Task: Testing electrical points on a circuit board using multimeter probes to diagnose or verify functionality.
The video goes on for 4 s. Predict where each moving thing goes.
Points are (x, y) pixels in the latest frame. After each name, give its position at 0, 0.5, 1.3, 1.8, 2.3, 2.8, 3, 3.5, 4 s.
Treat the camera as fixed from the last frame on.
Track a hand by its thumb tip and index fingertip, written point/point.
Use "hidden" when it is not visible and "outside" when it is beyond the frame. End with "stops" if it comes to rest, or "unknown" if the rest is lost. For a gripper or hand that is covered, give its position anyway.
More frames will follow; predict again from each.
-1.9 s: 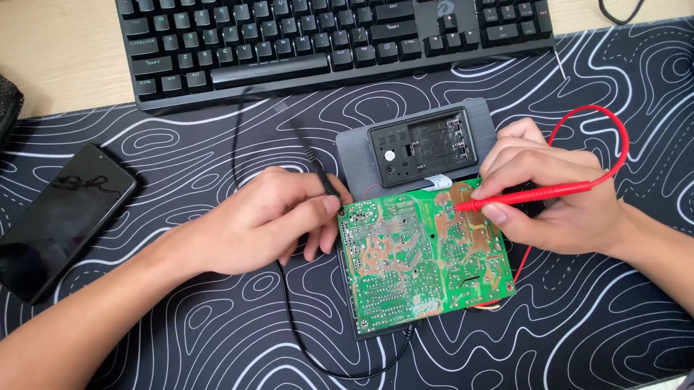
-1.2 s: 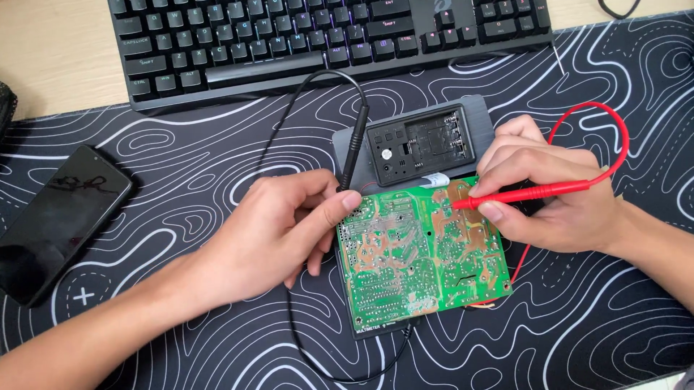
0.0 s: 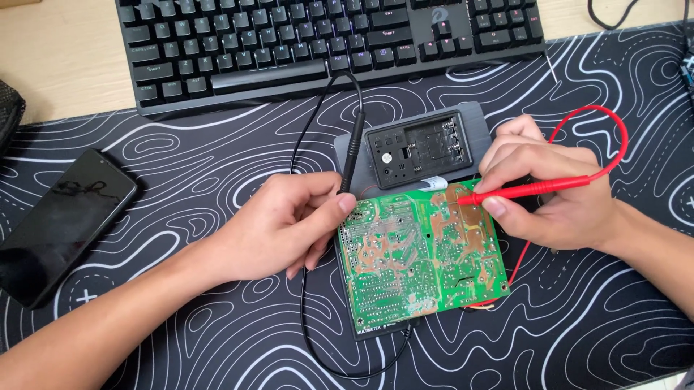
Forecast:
left hand: (352, 201)/(319, 233) (351, 201)/(321, 233) (343, 214)/(310, 227) stops

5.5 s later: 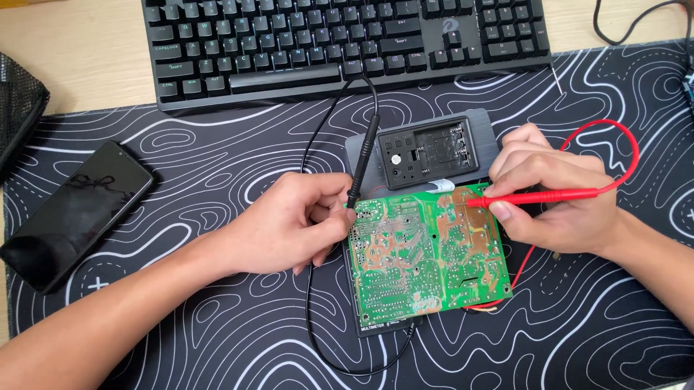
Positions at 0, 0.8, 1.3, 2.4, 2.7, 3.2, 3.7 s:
red multimeter probe: (532, 197) (518, 199) (523, 198) (536, 194) (541, 194) (525, 197) (530, 196)
right hand: (490, 205)/(495, 198) (478, 211)/(480, 199) (483, 208)/(488, 197) (493, 202)/(497, 195) (496, 199)/(503, 193) (482, 205)/(488, 196) (486, 203)/(495, 197)

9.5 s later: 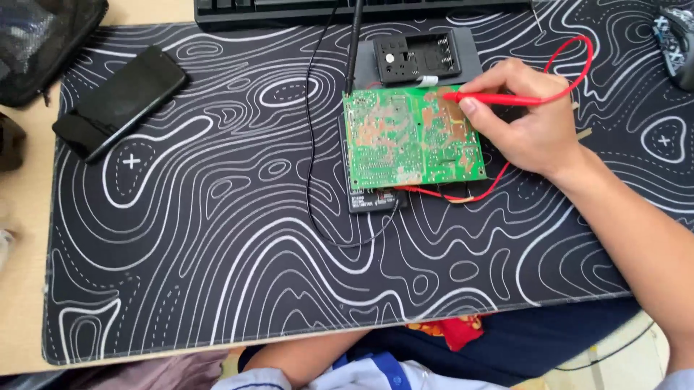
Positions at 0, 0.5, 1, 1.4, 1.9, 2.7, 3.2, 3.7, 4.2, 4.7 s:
red multimeter probe: (493, 99) (489, 102) (494, 107) (504, 106) (509, 106) (499, 106) stops
black multimeter probe: (354, 49) (354, 49) (354, 49) (356, 41) (306, 48) (331, 38) (328, 35) (327, 35) (328, 31) (333, 45)
right hand: (464, 100)/(466, 92) (459, 109)/(462, 99) (467, 114)/(468, 102) (472, 111)/(476, 102) (475, 111)/(477, 99) (471, 111)/(469, 104) stops

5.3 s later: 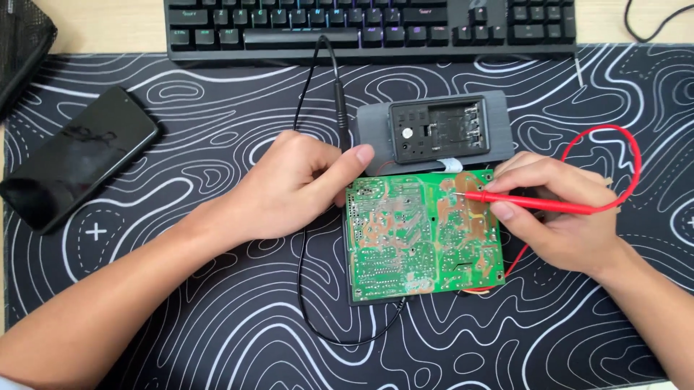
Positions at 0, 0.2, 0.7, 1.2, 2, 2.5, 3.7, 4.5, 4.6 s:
red multimeter probe: (529, 203) (529, 205) (536, 203) (533, 203) (538, 199) (538, 199) (546, 198) (539, 198) (548, 197)
black multimeter probe: (343, 122) (343, 123) (335, 126) (334, 119) (321, 126) stops
left hand: (369, 153)/(327, 212) (370, 157)/(329, 206) (364, 158)/(309, 198) (366, 154)/(327, 211) (362, 153)/(339, 220) (363, 153)/(332, 225) stops
right hand: (496, 203)/(492, 189) (494, 206)/(492, 192) (501, 200)/(500, 191) (499, 202)/(497, 191) (504, 196)/(504, 184) (506, 195)/(505, 184) (509, 192)/(508, 181) (502, 196)/(502, 185) (509, 195)/(507, 184)

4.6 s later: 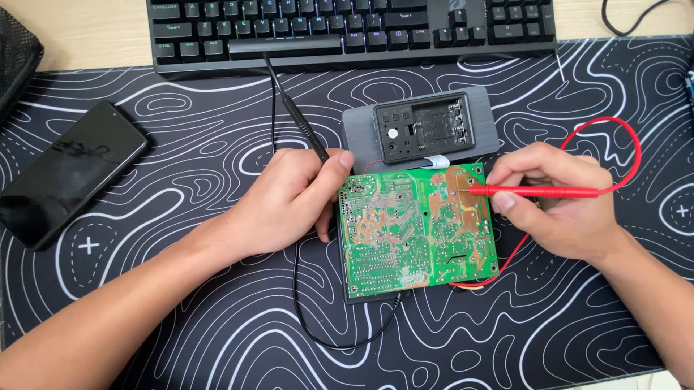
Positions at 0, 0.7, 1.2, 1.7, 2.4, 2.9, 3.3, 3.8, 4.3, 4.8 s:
red multimeter probe: (534, 192) (526, 187) (521, 188) (549, 195) (292, 289) (271, 289) (280, 282) (568, 166) (561, 175) (534, 183)
black multimeter probe: (306, 130) (307, 130) (317, 134) (340, 141) (337, 126) (334, 126) (338, 130) (325, 128) (318, 131) (315, 129)
left hand: (349, 158)/(321, 231) (350, 158)/(321, 227) (353, 159)/(315, 215) (358, 166)/(322, 201) (355, 160)/(315, 203) (357, 157)/(318, 198) (363, 159)/(327, 207) (357, 155)/(303, 192) stops
right hand: (496, 192)/(493, 181) (492, 192)/(492, 181) (491, 194)/(489, 179) (519, 194)/(524, 174) (273, 277)/(271, 280) (263, 303)/(216, 284) (268, 292)/(239, 280) (536, 157)/(527, 150) (531, 169)/(517, 164) (496, 192)/(492, 178)

